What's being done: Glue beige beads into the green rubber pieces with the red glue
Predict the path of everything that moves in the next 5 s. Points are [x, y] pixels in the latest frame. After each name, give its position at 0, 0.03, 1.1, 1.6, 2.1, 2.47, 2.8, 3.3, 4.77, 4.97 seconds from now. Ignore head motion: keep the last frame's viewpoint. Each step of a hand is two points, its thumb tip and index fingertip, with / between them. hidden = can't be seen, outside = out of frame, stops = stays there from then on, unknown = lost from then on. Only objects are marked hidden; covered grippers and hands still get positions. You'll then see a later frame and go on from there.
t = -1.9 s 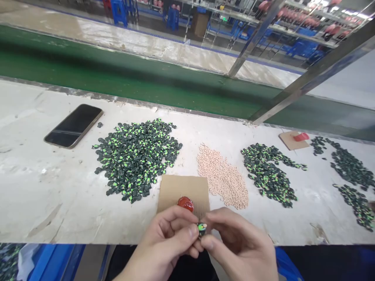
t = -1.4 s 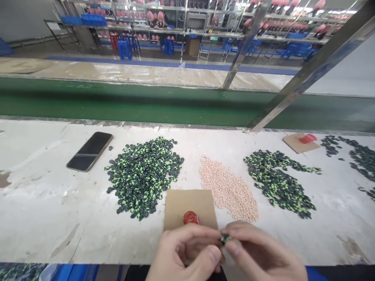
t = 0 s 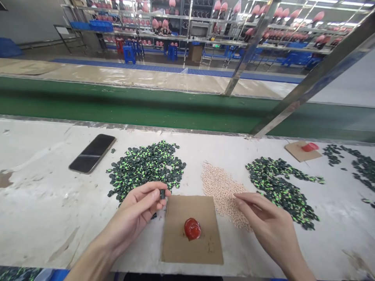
green and black rubber piece: [162, 194] [164, 197] hidden hidden hidden [175, 226] [177, 227] [196, 241] [223, 247] [263, 197]
small beige bead: hidden hidden [233, 247] [220, 239] [214, 243] [203, 237] [202, 236] [216, 247] hidden hidden
left hand: [169, 193]/[166, 190] [173, 198]/[169, 193] [217, 248]/[231, 251] [204, 238]/[218, 241] [197, 243]/[210, 246] [173, 228]/[182, 223] [174, 231]/[180, 227] [200, 248]/[197, 239] [194, 224]/[195, 220] [163, 178]/[170, 174]
right hand: [237, 198]/[231, 201] [236, 201]/[232, 204] [236, 259]/[234, 248] [222, 246]/[223, 239] [214, 242]/[215, 246] [209, 239]/[203, 244] [208, 238]/[200, 241] [215, 244]/[212, 249] [229, 233]/[229, 236] [264, 200]/[262, 202]

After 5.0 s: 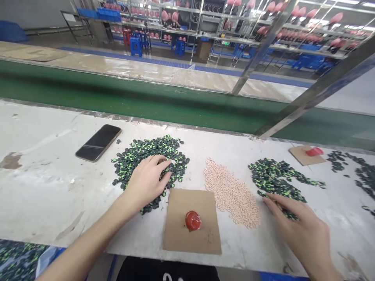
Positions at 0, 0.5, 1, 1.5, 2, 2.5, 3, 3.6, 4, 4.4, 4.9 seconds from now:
green and black rubber piece: hidden hidden [173, 186] hidden hidden hidden hidden [199, 233] [207, 243] [208, 249] [205, 242]
small beige bead: hidden hidden hidden [228, 237] [217, 237] [205, 231] [202, 228] [216, 238] [214, 244] [211, 241] [207, 238]
left hand: [166, 171]/[173, 168] [165, 169]/[170, 169] [178, 192]/[180, 188] [215, 233]/[227, 240] [203, 232]/[215, 245] [176, 221]/[185, 217] [173, 216]/[183, 213] [196, 235]/[203, 232] [207, 246]/[212, 241] [204, 248]/[211, 248] [202, 235]/[199, 237]
right hand: [264, 198]/[261, 200] [231, 192]/[224, 188] [235, 193]/[229, 195] [227, 238]/[231, 233] [215, 241]/[217, 239] [209, 231]/[206, 237] [205, 230]/[199, 232] [215, 238]/[215, 240] [213, 242]/[213, 246] [208, 248]/[208, 254] [205, 246]/[206, 230]

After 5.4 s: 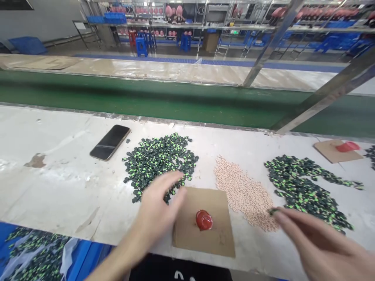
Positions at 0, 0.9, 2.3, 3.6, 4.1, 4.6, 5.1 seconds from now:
green and black rubber piece: hidden hidden hidden [199, 222] [192, 218] [206, 232] [222, 245]
small beige bead: hidden hidden [247, 224] [230, 234] [216, 229] [231, 237] [229, 246]
left hand: [185, 190]/[188, 183] [167, 164]/[167, 168] [193, 195]/[200, 197] [197, 225]/[205, 226] [186, 218]/[197, 213] [207, 235]/[211, 230] [220, 243]/[221, 240]

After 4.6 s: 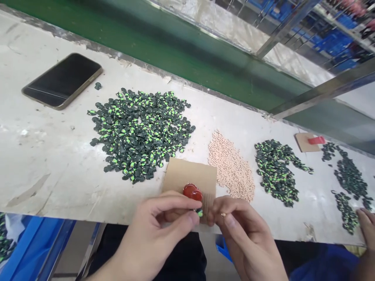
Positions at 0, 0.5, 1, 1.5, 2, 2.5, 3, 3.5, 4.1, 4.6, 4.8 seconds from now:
green and black rubber piece: [199, 212] [217, 226] [216, 231] [224, 229] [262, 178] hidden hidden hidden hidden hidden hidden
small beige bead: [223, 215] [226, 228] hidden hidden hidden hidden hidden hidden hidden hidden hidden
left hand: [200, 215]/[207, 212] [216, 225]/[215, 220] [229, 240]/[222, 232] [237, 230]/[218, 220] [161, 145]/[168, 136] [161, 128]/[161, 131] [184, 148]/[171, 153] [216, 188]/[218, 200] [229, 216]/[251, 232] [224, 220]/[245, 239] [224, 225]/[240, 239]
right hand: [223, 213]/[221, 217] [226, 224]/[226, 231] [215, 226]/[217, 236] [220, 227]/[227, 231] [265, 184]/[260, 183] [259, 171]/[252, 165] [243, 167]/[226, 168] [266, 196]/[257, 192] [249, 220]/[266, 221] [266, 232]/[267, 223] [265, 237]/[267, 217]

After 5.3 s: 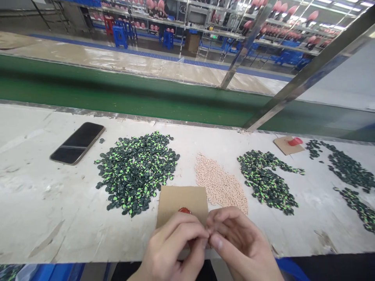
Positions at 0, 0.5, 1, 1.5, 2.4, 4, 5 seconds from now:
green and black rubber piece: hidden [192, 241] hidden hidden [170, 217] [208, 237] hidden
small beige bead: hidden hidden [201, 239] [200, 239] [194, 225] hidden hidden
left hand: [195, 231]/[208, 240] [191, 246]/[204, 255] [191, 239]/[200, 244] [187, 237]/[199, 244] [168, 219]/[175, 214] [201, 229]/[196, 226] [158, 169]/[159, 167]
right hand: [212, 234]/[219, 225] [205, 242]/[202, 248] [200, 235]/[202, 241] [200, 236]/[202, 243] [200, 226]/[193, 229] [210, 238]/[210, 238] [217, 183]/[207, 185]

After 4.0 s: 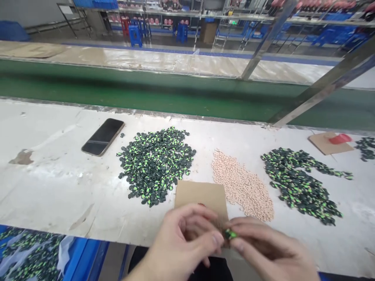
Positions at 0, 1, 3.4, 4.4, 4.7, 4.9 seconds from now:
green and black rubber piece: hidden hidden hidden [190, 210] [192, 213] [196, 218]
small beige bead: hidden hidden hidden [213, 220] [212, 220] [223, 226]
left hand: [223, 224]/[215, 222] [175, 162]/[176, 161] [208, 234]/[223, 248] [186, 211]/[195, 209] [185, 212]/[195, 209] [194, 221]/[199, 214]
right hand: [231, 235]/[232, 235] [238, 180]/[226, 182] unknown

